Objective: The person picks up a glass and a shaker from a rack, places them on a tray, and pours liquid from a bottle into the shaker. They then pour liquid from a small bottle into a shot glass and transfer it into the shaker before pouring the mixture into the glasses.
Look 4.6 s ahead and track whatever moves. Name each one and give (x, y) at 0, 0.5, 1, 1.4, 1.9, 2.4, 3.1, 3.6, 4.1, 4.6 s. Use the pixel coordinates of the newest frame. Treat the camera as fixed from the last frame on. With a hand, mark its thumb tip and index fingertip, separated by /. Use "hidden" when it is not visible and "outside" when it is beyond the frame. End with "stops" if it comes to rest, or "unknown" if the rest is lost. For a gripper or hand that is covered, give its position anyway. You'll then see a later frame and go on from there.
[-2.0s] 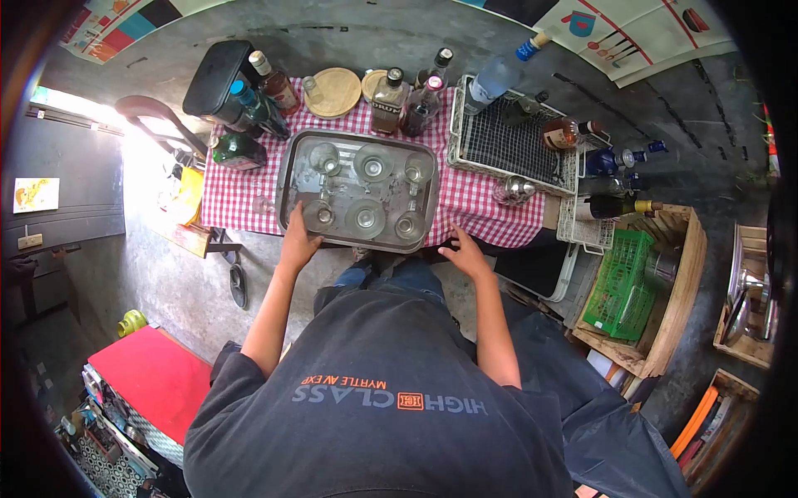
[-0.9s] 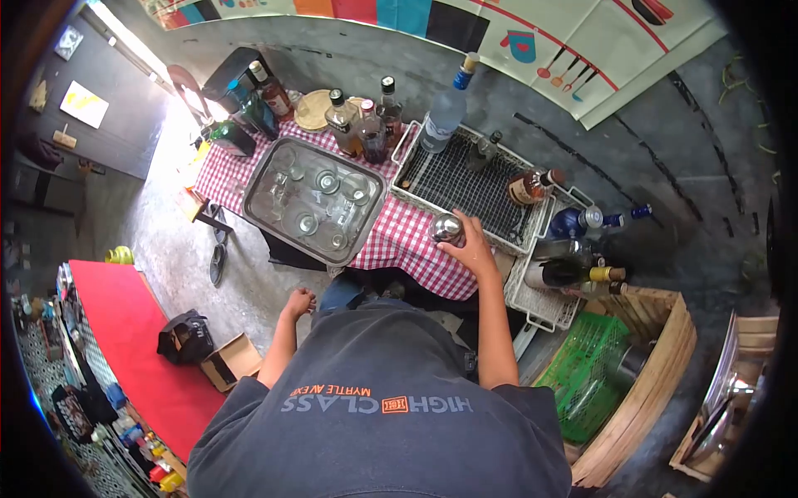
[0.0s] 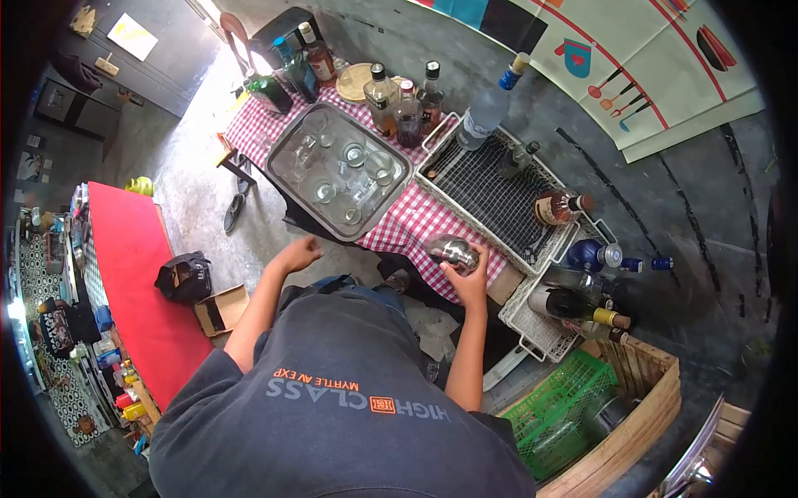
steel cocktail shaker cup: (443, 250) (384, 243) (294, 193) (266, 208) (202, 289) (190, 272) (214, 160) (235, 140) (262, 120) (284, 132)
steel cocktail shaker lid: (464, 258) (409, 250) (304, 180) (269, 196) (200, 304) (194, 316) (203, 180) (224, 155) (258, 152) (276, 156)
left hand: (322, 253)/(316, 249) (334, 258)/(343, 222) (260, 198)/(290, 161) (235, 219)/(257, 181) (177, 306)/(193, 274) (166, 289)/(167, 258) (191, 173)/(203, 138) (213, 148)/(231, 119) (244, 132)/(262, 100) (276, 145)/(280, 114)
right hand: (444, 265)/(468, 248) (383, 264)/(412, 235) (265, 186)/(304, 166) (229, 184)/(262, 171) (163, 313)/(184, 285) (178, 335)/(191, 301) (187, 179)/(207, 167) (219, 145)/(229, 144) (251, 142)/(264, 145) (267, 149)/(285, 148)

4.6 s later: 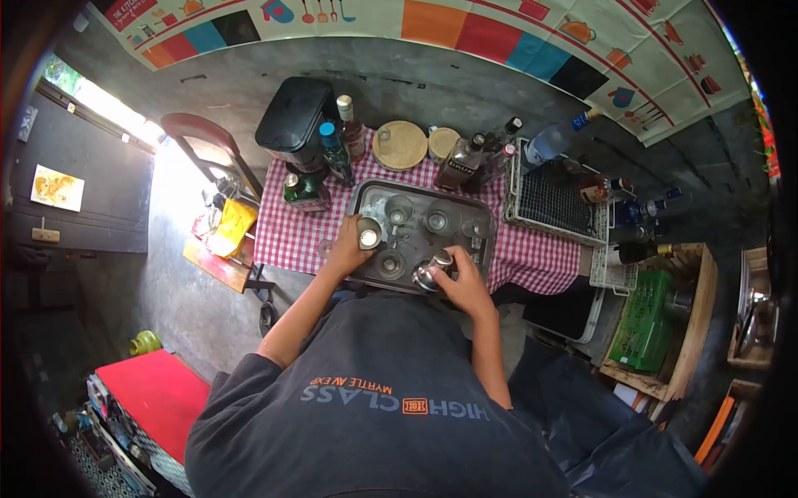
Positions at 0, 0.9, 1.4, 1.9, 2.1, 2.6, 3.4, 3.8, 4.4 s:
steel cocktail shaker lid: (433, 270) (491, 280) (517, 254) (521, 241) stops
left hand: (371, 251)/(360, 216) (359, 284)/(339, 262) (342, 313)/(332, 313) (348, 312)/(336, 304) (348, 312)/(333, 299) (345, 312)/(335, 308) (307, 297)/(303, 293) (269, 297)/(270, 293) (258, 278)/(259, 280)
right hand: (433, 269)/(444, 258) (486, 280)/(501, 264) (514, 259)/(530, 247) (517, 245)/(529, 233) (513, 247)/(528, 233) (507, 281)/(512, 273) (440, 325)/(441, 316) (443, 261)/(447, 254) (342, 117)/(357, 99)

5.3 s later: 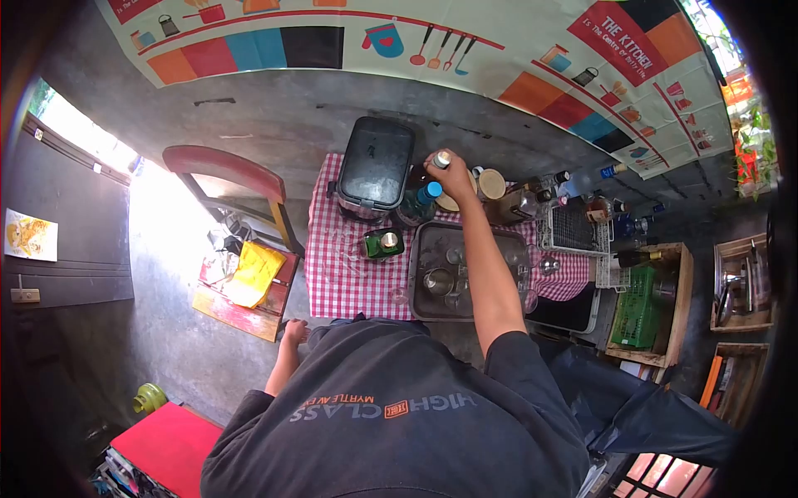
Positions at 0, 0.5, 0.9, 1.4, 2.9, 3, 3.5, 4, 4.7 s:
amber liquor bottle with white label: (424, 174) (459, 168) (505, 273) (481, 310) (355, 298) (351, 290) (347, 281) (350, 283) (356, 279)
white bottle cap: (441, 159) (501, 171) (561, 272) (526, 336) (360, 304) (356, 295) (353, 287) (348, 294) (362, 294)
left hand: (306, 321)/(304, 320) (298, 313)/(298, 313) (306, 328)/(307, 331) (322, 328)/(322, 328) (340, 316)/(348, 284) (337, 308)/(343, 277) (337, 298)/(347, 271) (366, 298)/(369, 285) (367, 293)/(367, 281)
right hand: (427, 166)/(430, 163) (479, 164)/(485, 163) (535, 254)/(542, 261) (500, 327)/(514, 327) (338, 306)/(345, 299) (334, 299)/(341, 290) (334, 294)/(342, 278) (349, 307)/(365, 285) (349, 301)/(358, 287)

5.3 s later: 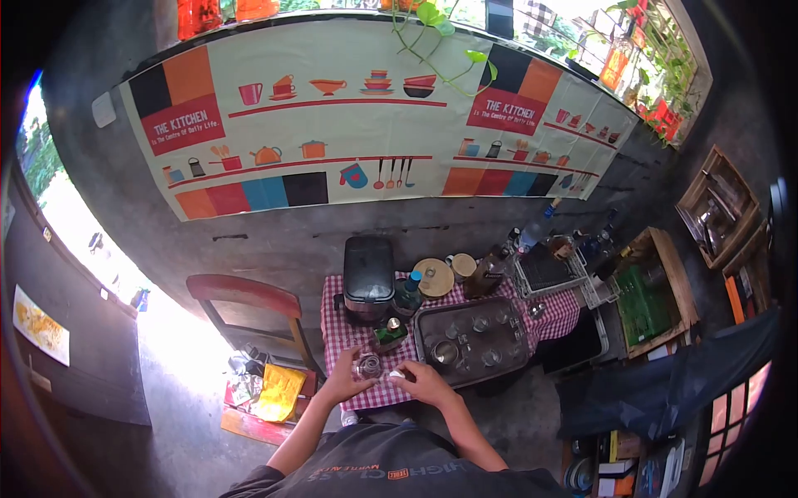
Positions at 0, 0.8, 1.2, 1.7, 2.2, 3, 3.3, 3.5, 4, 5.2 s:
white bottle cap: (398, 375) (436, 397) (430, 384) (363, 342) (350, 315) (357, 254) (361, 245) stops
left hand: (374, 381)/(360, 349) (456, 410)/(447, 391) (443, 392)/(439, 376) (365, 350)/(360, 333) (341, 322)/(338, 306) (310, 434)/(312, 439) (307, 429)/(308, 431) (295, 408)/(298, 412) (301, 425)/(298, 423) (354, 444)/(350, 445)
right hand: (392, 380)/(397, 374) (438, 385)/(425, 400) (435, 373)/(422, 384) (372, 348)/(366, 331) (350, 324)/(351, 306) (359, 259)/(361, 248) (363, 250)/(364, 238) (363, 253)/(366, 233) (411, 328)/(414, 314) (449, 441)/(450, 445)

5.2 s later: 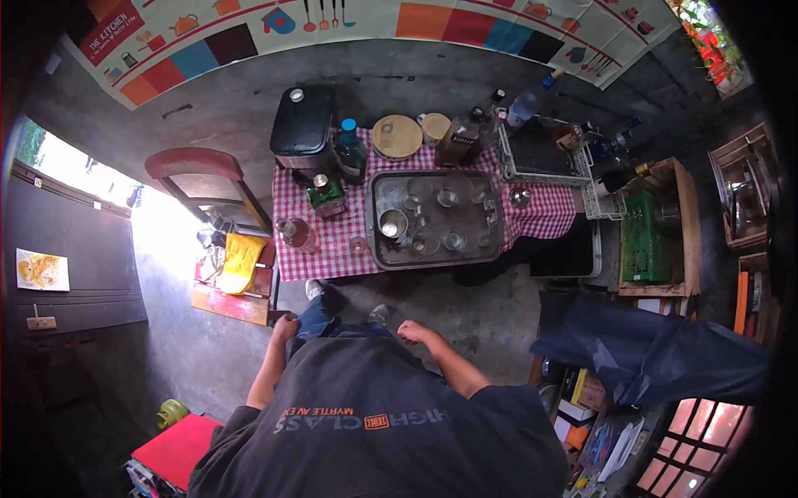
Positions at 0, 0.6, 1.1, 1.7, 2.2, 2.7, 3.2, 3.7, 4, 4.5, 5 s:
amber liquor bottle with white label: (297, 234) (297, 234) (297, 234) (297, 227) (297, 222) (297, 226) (302, 221) (325, 219) (335, 235) (391, 267) (384, 275)
clear shot glass: (358, 247) (358, 247) (358, 247) (360, 246) (349, 245) (341, 258) (362, 254) (402, 237) (427, 239) (466, 237) (485, 237)
left hand: (297, 320)/(294, 322) (298, 294)/(292, 291) (299, 232)/(291, 211) (303, 217)/(296, 226) (304, 218)/(297, 225) (304, 216)/(297, 226) (311, 211)/(305, 222) (342, 207)/(333, 218) (358, 223)/(348, 234) (442, 246)/(429, 252) (465, 250)/(454, 248)
right hand: (395, 332)/(396, 336) (408, 314)/(407, 316) (381, 294)/(384, 286) (359, 263)/(365, 234) (344, 257)/(356, 239) (341, 265)/(351, 248) (355, 261)/(357, 242) (392, 250)/(395, 227) (421, 253)/(421, 226) (464, 256)/(460, 224) (480, 254)/(479, 221)

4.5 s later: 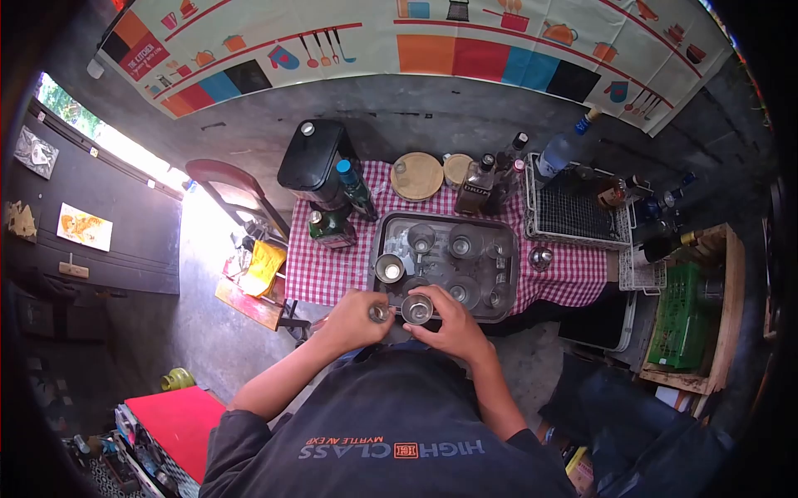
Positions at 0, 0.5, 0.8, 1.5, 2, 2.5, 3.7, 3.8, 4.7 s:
amber liquor bottle with white label: (349, 317) (336, 324) (338, 315) (335, 299) (327, 297) (328, 299) (321, 303) (320, 303) hidden
clear shot glass: (416, 309) (437, 313) (447, 304) (456, 300) (454, 303) (458, 304) (454, 312) (452, 312) hidden
left hand: (392, 311)/(379, 314) (412, 322)/(406, 316) (421, 321)/(419, 306) (422, 318)/(423, 302) (421, 318)/(418, 302) (425, 321)/(418, 304) (426, 327)/(416, 310) (425, 328)/(415, 311) unknown
right hand: (409, 328)/(415, 293) (427, 330)/(434, 295) (437, 323)/(443, 284) (446, 319)/(452, 282) (444, 322)/(451, 283) (447, 323)/(453, 285) (444, 328)/(452, 292) (441, 328)/(450, 293) unknown

